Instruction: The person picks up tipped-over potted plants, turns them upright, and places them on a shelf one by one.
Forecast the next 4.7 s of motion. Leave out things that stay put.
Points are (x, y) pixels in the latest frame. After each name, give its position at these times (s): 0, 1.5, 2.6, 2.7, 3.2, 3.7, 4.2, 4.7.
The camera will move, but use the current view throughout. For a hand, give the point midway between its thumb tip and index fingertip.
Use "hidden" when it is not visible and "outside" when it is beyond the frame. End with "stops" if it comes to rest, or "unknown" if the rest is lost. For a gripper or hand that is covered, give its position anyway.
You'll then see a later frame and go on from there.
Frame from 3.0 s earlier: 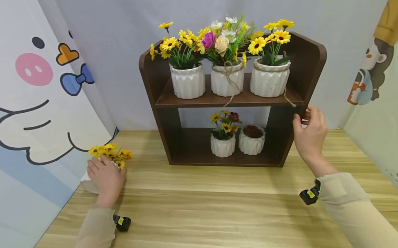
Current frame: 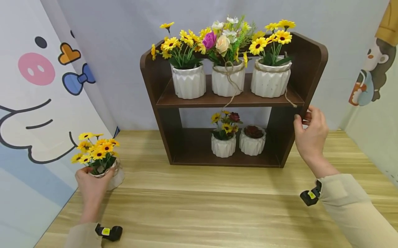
white ribbed pot with yellow sunflowers: (102, 165) (128, 161) (183, 155) (186, 153) (194, 143) (193, 138) stops
left hand: (106, 166) (135, 159) (182, 153) (183, 150) (191, 140) (190, 135) (190, 134) (187, 138)

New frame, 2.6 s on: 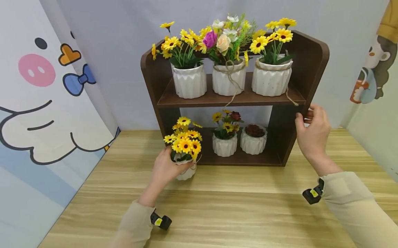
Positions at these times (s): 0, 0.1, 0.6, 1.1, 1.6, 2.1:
white ribbed pot with yellow sunflowers: (185, 154) (188, 153) (195, 143) (194, 138) stops
left hand: (183, 152) (184, 150) (192, 140) (191, 134) (191, 133) (188, 138)

